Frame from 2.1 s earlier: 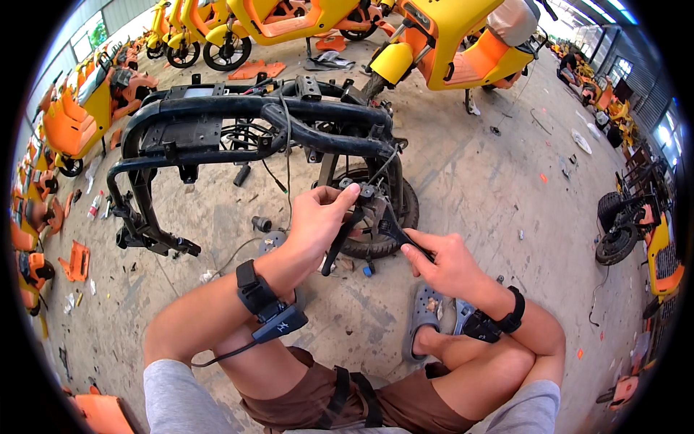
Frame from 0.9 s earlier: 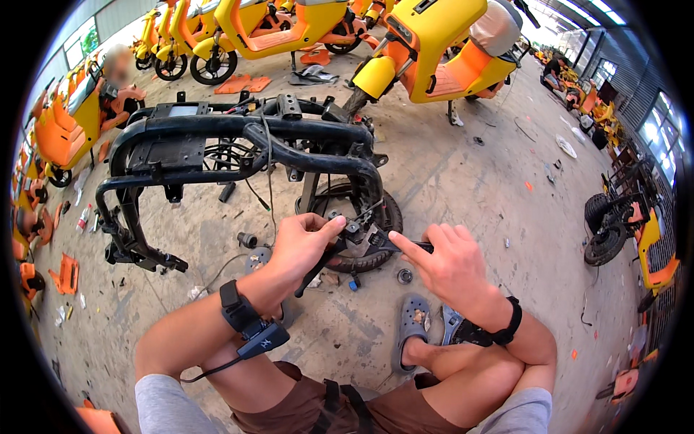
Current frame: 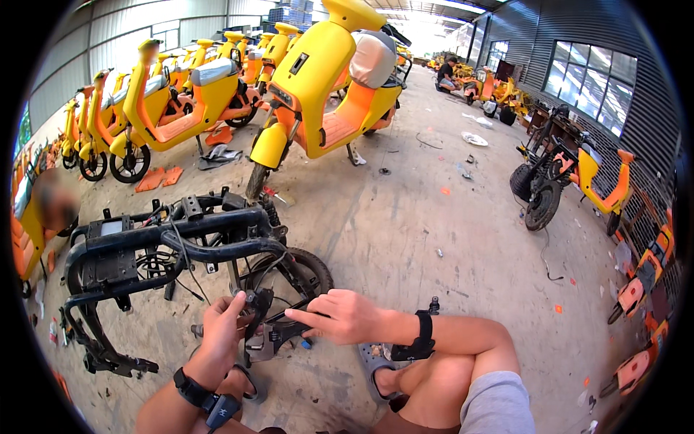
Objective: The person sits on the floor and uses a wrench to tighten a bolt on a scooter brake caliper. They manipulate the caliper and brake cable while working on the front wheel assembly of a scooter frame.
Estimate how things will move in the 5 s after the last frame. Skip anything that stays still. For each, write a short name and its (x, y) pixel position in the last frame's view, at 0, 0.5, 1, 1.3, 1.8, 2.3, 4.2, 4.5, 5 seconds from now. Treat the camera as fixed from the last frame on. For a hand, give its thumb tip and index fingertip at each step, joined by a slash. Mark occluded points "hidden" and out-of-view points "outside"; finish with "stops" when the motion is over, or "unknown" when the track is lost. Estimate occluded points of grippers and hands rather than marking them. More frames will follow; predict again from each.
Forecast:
black brake lever assembly with cable: (258, 304) (254, 309) (250, 312) (254, 310) (270, 310) (283, 312) (285, 367) (288, 367) (296, 367)
black-handled adjustable wrench: (285, 331) (282, 337) (347, 230) (438, 309) (439, 344) (440, 373) hidden hidden hidden
left hand: (239, 293)/(246, 303) (235, 299)/(241, 304) (232, 303)/(241, 313) (235, 300)/(246, 309) (249, 298)/(259, 306) (264, 299)/(272, 308) (262, 367)/(280, 366) (263, 367)/(282, 366) (272, 368)/(295, 364)
right hand: (311, 333)/(291, 310) (305, 338)/(286, 314) (368, 244)/(367, 235) (441, 312)/(445, 313) (448, 375)/(452, 376) stops

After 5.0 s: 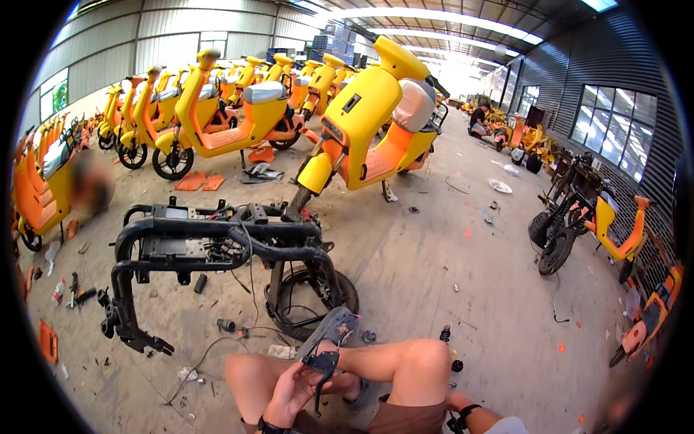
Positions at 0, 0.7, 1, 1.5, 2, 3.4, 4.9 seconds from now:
black brake lever assembly with cable: (323, 362) (314, 360) (322, 352) (317, 358) (311, 361) (291, 373) (288, 373)
black-handled adjustable wrench: hidden (493, 380) (460, 345) (345, 382) (332, 387) (328, 399) (328, 396)
left hand: (302, 361)/(322, 361) (300, 358)/(316, 358) (309, 355)/(320, 355) (302, 358)/(313, 361) (294, 361)/(304, 365) (277, 380)/(280, 371) (271, 379)/(276, 374)
right hand: (446, 403)/(449, 403) (498, 387)/(492, 392) (463, 362)/(453, 364) (354, 392)/(345, 383) (343, 397)/(337, 382) (344, 415)/(330, 393) (343, 409)/(329, 389)

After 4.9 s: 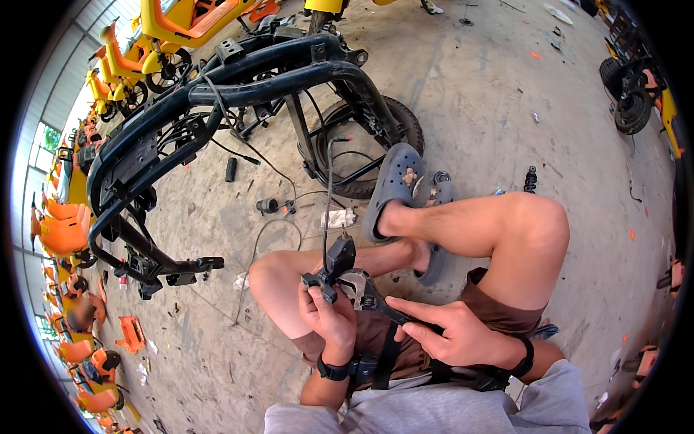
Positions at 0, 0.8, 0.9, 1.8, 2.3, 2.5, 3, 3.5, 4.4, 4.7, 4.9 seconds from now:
black brake lever assembly with cable: (331, 273) (326, 275) (326, 274) (341, 276) (347, 299) (352, 309) (354, 305) (358, 277) (356, 278) stops
black-handled adjustable wrench: (387, 309) (384, 315) (384, 314) (394, 309) (406, 320) (415, 326) (422, 324) (421, 319) (411, 320) stops
left hand: (307, 290)/(315, 277) (303, 292)/(312, 280) (302, 292)/(311, 279) (319, 290)/(324, 274) (321, 313)/(336, 289) (327, 327)/(341, 296) (329, 325)/(344, 293) (324, 284)/(347, 272) (332, 293)/(340, 274) (328, 295)/(331, 278) (331, 295)/(332, 279)
right hand: (410, 329)/(389, 298) (403, 333)/(383, 299) (403, 334)/(382, 300) (410, 333)/(393, 300) (439, 339)/(408, 325) (454, 345)/(416, 335) (461, 345)/(426, 335) (459, 334)/(427, 317) (423, 339)/(407, 306) (417, 343)/(401, 306) (415, 341)/(402, 303)

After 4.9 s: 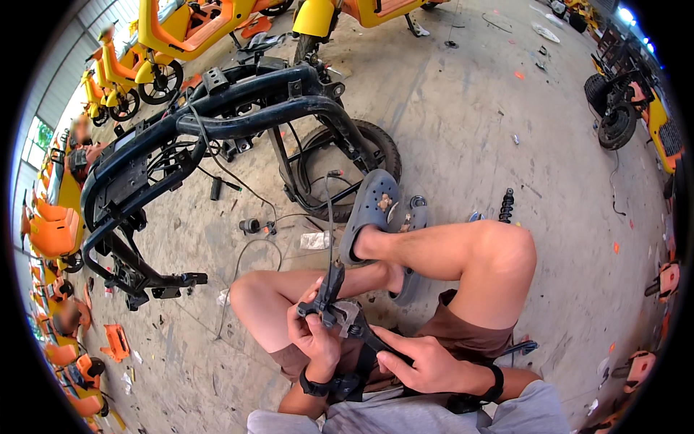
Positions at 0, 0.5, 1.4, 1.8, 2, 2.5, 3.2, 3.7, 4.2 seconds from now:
black brake lever assembly with cable: (324, 301) (328, 303) (328, 303) (355, 315) (330, 317) stops
black-handled adjustable wrench: (373, 340) (371, 331) (382, 342) (381, 348) (382, 354) (389, 350) (383, 348) stops
left hand: (304, 314)/(306, 300) (304, 316)/(312, 302) (310, 319)/(312, 301) (337, 337)/(336, 308) (305, 336)/(320, 310) (311, 326)/(318, 301) (316, 327)/(318, 303) stops
right hand: (382, 359)/(370, 323) (394, 351)/(378, 326) (394, 358)/(376, 331) (390, 361)/(375, 335) (392, 369)/(378, 337) (394, 365)/(382, 335) (391, 365)/(377, 334) stops

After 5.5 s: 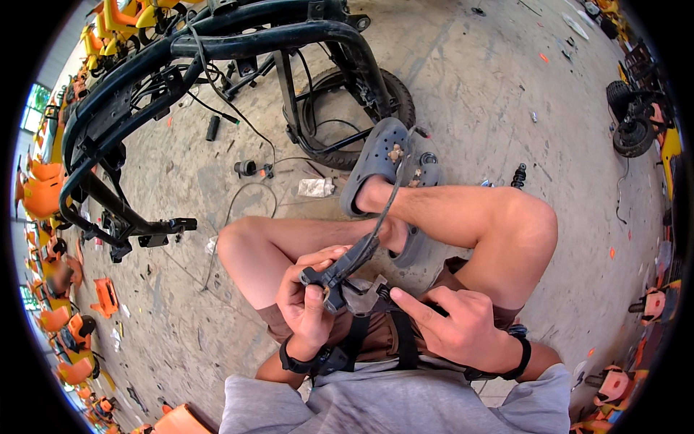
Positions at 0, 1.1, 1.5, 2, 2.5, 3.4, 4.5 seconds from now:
black brake lever assembly with cable: (336, 275) (328, 278) (321, 279) (321, 276) (327, 268) (274, 302) (304, 246)
black-handled adjustable wrench: (400, 298) (388, 324) (383, 322) (379, 322) (381, 305) (420, 332) (389, 295)
left hand: (310, 290)/(324, 265) (311, 304)/(306, 263) (306, 302)/(308, 266) (306, 300)/(309, 266) (305, 285)/(316, 260) (226, 308)/(253, 307) (277, 251)/(304, 231)
right hand: (424, 314)/(398, 294) (398, 332)/(380, 339) (392, 337)/(368, 317) (386, 337)/(367, 321) (390, 326)/(387, 297) (426, 353)/(409, 329) (394, 317)/(383, 283)

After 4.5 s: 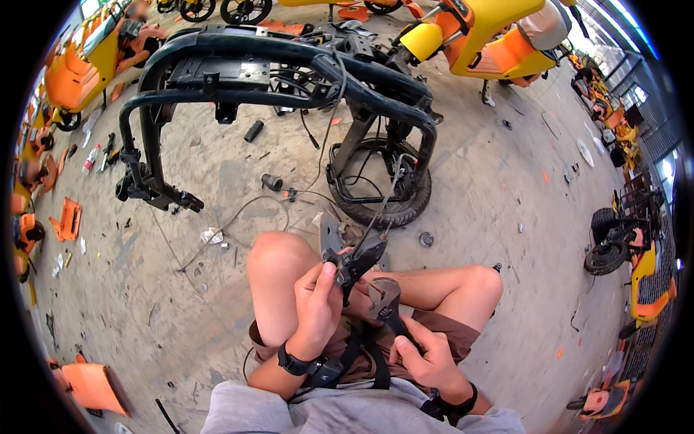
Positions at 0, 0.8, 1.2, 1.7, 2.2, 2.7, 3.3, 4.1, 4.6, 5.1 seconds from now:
black brake lever assembly with cable: (349, 267) (330, 275) (324, 280) (323, 276) (331, 274) (352, 274) (385, 270) (373, 267) (353, 279) (358, 295)
black-handled adjustable wrench: (397, 323) (370, 321) (368, 323) (367, 320) (373, 317) (388, 314) (410, 305) (410, 300) (394, 320) (413, 329)
left hand: (328, 264)/(350, 256) (318, 287)/(325, 258) (300, 280)/(323, 257) (300, 275)/(327, 247) (310, 274)/(335, 250) (335, 273)/(354, 254) (376, 275)/(386, 257) (368, 263)/(376, 255) (328, 276)/(357, 262) (335, 296)/(369, 274)
right hand: (398, 340)/(393, 314) (372, 334)/(367, 305) (372, 336)/(364, 312) (373, 334)/(367, 311) (377, 333)/(370, 313) (390, 330)/(388, 305) (414, 320)/(415, 301) (439, 310)/(430, 295) (418, 338)/(410, 312) (434, 344)/(428, 324)

